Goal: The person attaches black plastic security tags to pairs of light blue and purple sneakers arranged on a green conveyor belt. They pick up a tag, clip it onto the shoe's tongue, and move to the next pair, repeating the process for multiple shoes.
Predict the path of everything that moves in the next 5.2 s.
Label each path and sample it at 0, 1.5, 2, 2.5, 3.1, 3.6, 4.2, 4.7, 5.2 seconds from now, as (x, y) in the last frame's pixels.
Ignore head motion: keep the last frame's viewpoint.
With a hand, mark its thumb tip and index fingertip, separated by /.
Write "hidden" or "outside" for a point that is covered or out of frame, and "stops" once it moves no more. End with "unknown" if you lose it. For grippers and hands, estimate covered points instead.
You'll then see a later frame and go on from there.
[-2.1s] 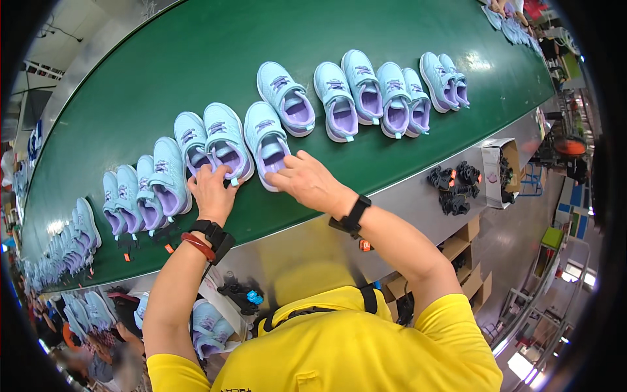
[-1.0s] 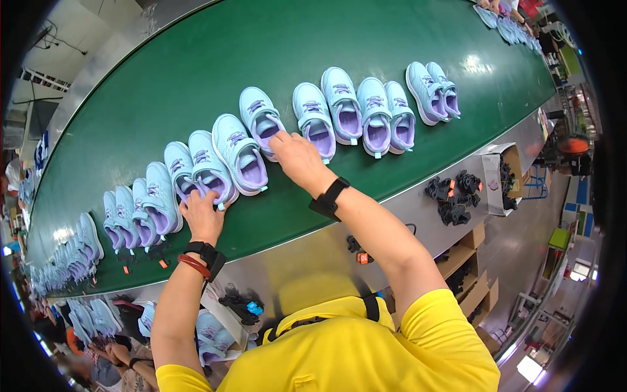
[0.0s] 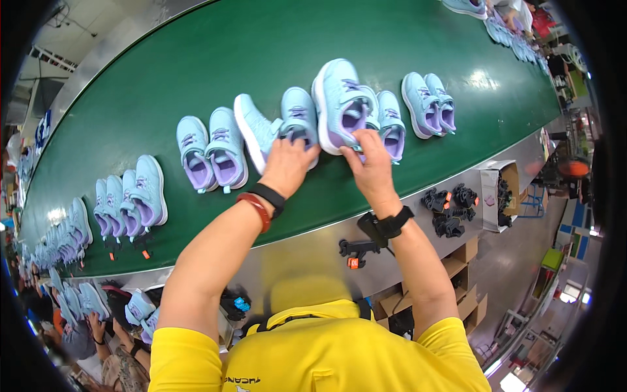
light blue and purple sneaker: (195, 152) (195, 152) (191, 157) (188, 159) (185, 171) (183, 179) (169, 173) stops
light blue and purple sneaker: (226, 147) (226, 147) (226, 147) (226, 147) (219, 153) (213, 150) (196, 170) stops
light blue and purple sneaker: (256, 132) (262, 144) (253, 147) (253, 147) (253, 147) (253, 147) (253, 147) (244, 152) (240, 153)
light blue and purple sneaker: (340, 104) (315, 120) stops
light blue and purple sneaker: (299, 120) (282, 146) stops
black plastic tag with orange label: hidden (365, 241) (226, 220) (202, 222) (201, 207) (204, 211) (194, 217) (186, 223) (186, 223)
black plastic tag with orange label: hidden hidden hidden hidden hidden hidden (390, 227) (375, 218) (272, 207)
left hand: (301, 161)/(310, 150) (265, 185)/(262, 163) (197, 195)/(200, 183) (197, 196)/(203, 185) (196, 214)/(207, 200) (198, 219)/(207, 205) (232, 202)/(241, 181) (250, 189)/(252, 181) (253, 194)/(253, 187)
right hand: (341, 149)/(351, 135) (379, 245)/(379, 235) (245, 222)/(245, 219) (215, 220)/(214, 224) (236, 191)/(231, 185) (226, 193)/(227, 190) (400, 223)/(394, 214) (380, 224)/(383, 217) (277, 210)/(279, 211)

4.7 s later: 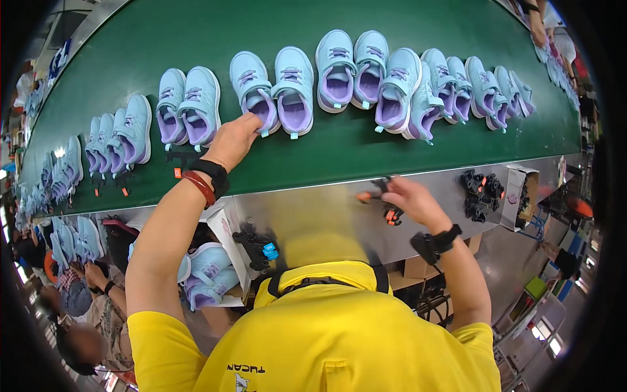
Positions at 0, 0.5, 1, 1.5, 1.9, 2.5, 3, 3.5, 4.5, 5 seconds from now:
light blue and purple sneaker: (254, 91) (251, 93) (250, 94) (249, 93) (245, 98) (245, 97) (219, 93) stops
light blue and purple sneaker: (335, 71) (335, 71) (335, 71) (335, 71) (335, 71) (335, 71) (335, 71) (308, 84) (302, 84) (297, 86)
light blue and purple sneaker: (293, 90) (293, 90) (293, 90) (293, 90) (285, 89) (290, 80) (257, 90) stops
light blue and purple sneaker: (369, 69) (369, 69) (369, 69) (369, 69) (369, 69) (369, 69) (369, 69) (369, 69) (369, 69) (341, 77)
black plastic tag with orange label: (380, 191) (273, 156) (277, 155) (260, 160) (263, 143) (259, 148) hidden hidden (228, 150) (228, 150)
black plastic tag with orange label: hidden hidden hidden hidden hidden hidden (430, 201) (425, 201) (316, 145) (311, 123)
left hand: (254, 134)/(258, 125) (257, 139)/(258, 132) (255, 138)/(256, 131) (251, 155)/(270, 134) (235, 153)/(252, 139) (239, 154)/(254, 139) (285, 119)/(305, 100) (296, 128)/(302, 121) (295, 145)/(314, 129) (289, 134)/(301, 126)
right hand: (384, 198)/(388, 191) (279, 160)/(280, 162) (280, 160)/(280, 159) (276, 149)/(277, 157) (301, 138)/(300, 130) (289, 131)/(285, 123) (437, 186)/(438, 182) (430, 206)/(434, 200) (336, 120)/(338, 119) (353, 111)/(355, 112)

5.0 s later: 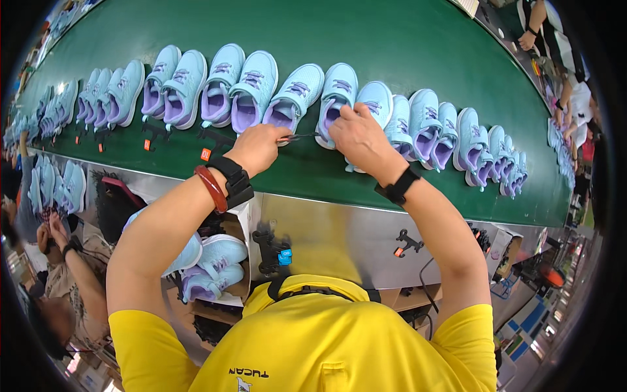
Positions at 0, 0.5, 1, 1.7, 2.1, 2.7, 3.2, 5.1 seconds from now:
light blue and purple sneaker: (294, 98) (286, 107) (284, 108) (287, 96) (276, 94) stops
light blue and purple sneaker: (336, 101) (330, 101) (332, 99) (323, 107) stops
light blue and purple sneaker: (372, 110) (372, 110) (372, 110) (372, 110) (375, 120) (394, 108) (378, 126) (354, 123)
light blue and purple sneaker: (398, 127) (398, 127) (398, 127) (393, 124) (383, 132) (409, 124) (403, 123) (396, 122)
black plastic tag with orange label: (297, 137) (296, 148) (294, 150) (282, 160) stops
black plastic tag with orange label: (408, 243) (408, 243) (408, 243) (408, 243) (423, 244) (423, 236) (371, 187) (367, 169)
left hand: (274, 142)/(287, 137) (270, 153)/(283, 149) (271, 152)/(280, 151) (259, 148)/(285, 134) (339, 178)/(370, 146) (388, 149)/(396, 136) (335, 163)/(356, 151) (341, 168)/(351, 160)
right hand: (340, 136)/(342, 137) (325, 147)/(330, 143) (326, 146)/(331, 144) (377, 162)/(381, 157) (431, 248)/(438, 233) (429, 245)/(436, 242) (380, 198)/(378, 177) (382, 167)/(385, 161)

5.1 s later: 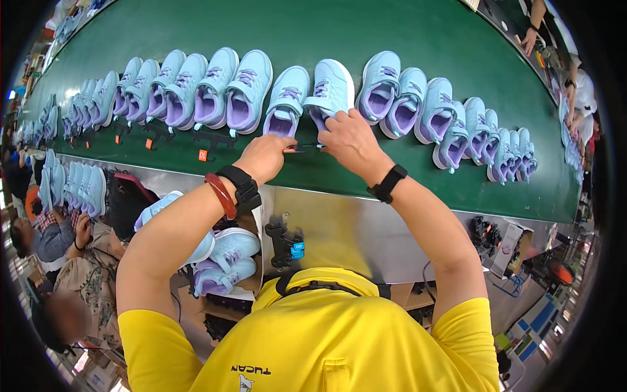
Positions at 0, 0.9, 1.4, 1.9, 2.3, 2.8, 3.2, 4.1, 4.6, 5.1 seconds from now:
light blue and purple sneaker: (287, 102) (274, 90) stops
light blue and purple sneaker: (331, 95) (306, 94) stops
light blue and purple sneaker: (378, 86) (378, 86) (378, 86) (378, 86) (378, 86) hidden hidden (372, 79) (360, 94) (358, 101)
black plastic tag with orange label: (304, 148) (277, 149) stops
bunch of black plastic tags: (479, 228) (477, 224) (464, 243) (470, 230) (454, 236) (480, 243) (465, 244) (432, 220) (444, 230) (455, 239)
black plastic tag with orange label: hidden hidden hidden hidden hidden hidden hidden hidden (475, 215) (428, 163)
left hand: (283, 150)/(295, 142) (381, 183)/(398, 182) (462, 253)/(458, 239) (470, 243)/(465, 231) (459, 254)/(454, 238) (471, 244)/(464, 240) (456, 247)/(448, 246) (360, 137)/(371, 117) (352, 131)/(359, 127) (358, 148)/(362, 141)
right hand: (327, 146)/(330, 140) (469, 235)/(489, 212) (468, 240)/(479, 225) (473, 249)/(489, 238) (477, 249)/(484, 238) (459, 277)/(460, 275) (459, 270)/(456, 269) (457, 230)/(459, 220) (457, 212)/(452, 215) (375, 166)/(365, 166)

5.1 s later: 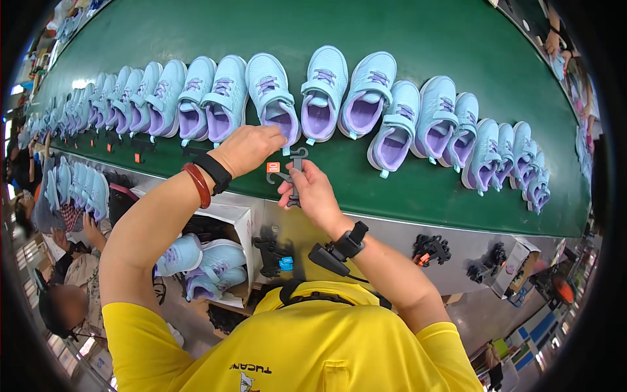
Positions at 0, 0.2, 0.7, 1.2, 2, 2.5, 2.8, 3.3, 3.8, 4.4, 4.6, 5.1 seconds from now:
light blue and purple sneaker: (272, 98) (272, 99) (271, 97) (269, 102) (263, 105) (266, 104) (257, 89) (230, 94) stops
light blue and purple sneaker: (323, 93) (323, 93) (324, 90) (318, 91) (323, 89) (323, 86) (314, 104) stops
light blue and purple sneaker: (367, 94) (367, 94) (367, 94) (367, 94) (367, 94) (367, 94) (367, 94) (365, 82) (353, 102) (342, 106) (336, 114) (325, 109)
light blue and purple sneaker: (395, 126) (395, 126) (395, 126) (395, 126) (395, 126) (395, 126) (398, 109) (366, 113) (364, 112) (358, 114) stops
black plastic tag with orange label: (291, 175) (277, 181) (279, 157) (282, 157) (289, 160) (294, 167) (275, 173) stops
black plastic tag with orange label: hidden hidden hidden hidden hidden hidden hidden hidden (453, 241) (457, 240) (408, 209) (344, 170)
left hand: (274, 149)/(279, 142) (272, 148)/(280, 138) (263, 159)/(282, 142) (259, 156)/(277, 148) (257, 160)/(273, 150) (261, 160)/(281, 148) (246, 156)/(284, 134) (346, 155)/(360, 137) (359, 157)/(363, 138) (324, 150)/(331, 143) (320, 153)/(328, 149) (319, 160)/(325, 153)
right hand: (292, 169)/(285, 168) (281, 175)/(274, 177) (321, 145)/(319, 135) (314, 148)/(318, 143) (319, 139)/(319, 139) (316, 138)/(316, 136) (367, 159)/(364, 152) (477, 243)/(478, 240) (457, 251)/(464, 239) (458, 246)/(463, 243) (410, 223)/(417, 219) (349, 185)/(351, 168)

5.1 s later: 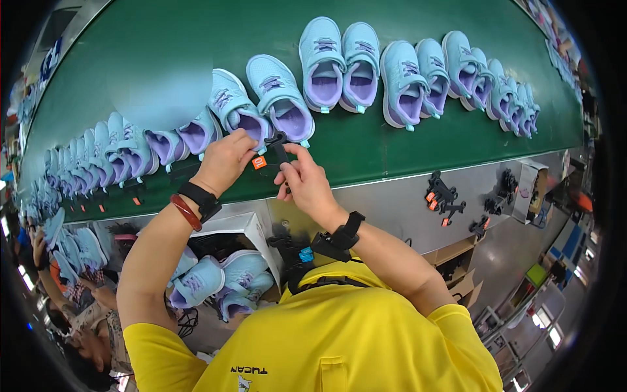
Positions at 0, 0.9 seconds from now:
left hand: (252, 154)/(254, 146) (238, 165)/(254, 149)
right hand: (283, 168)/(283, 151) (309, 142)/(303, 136)

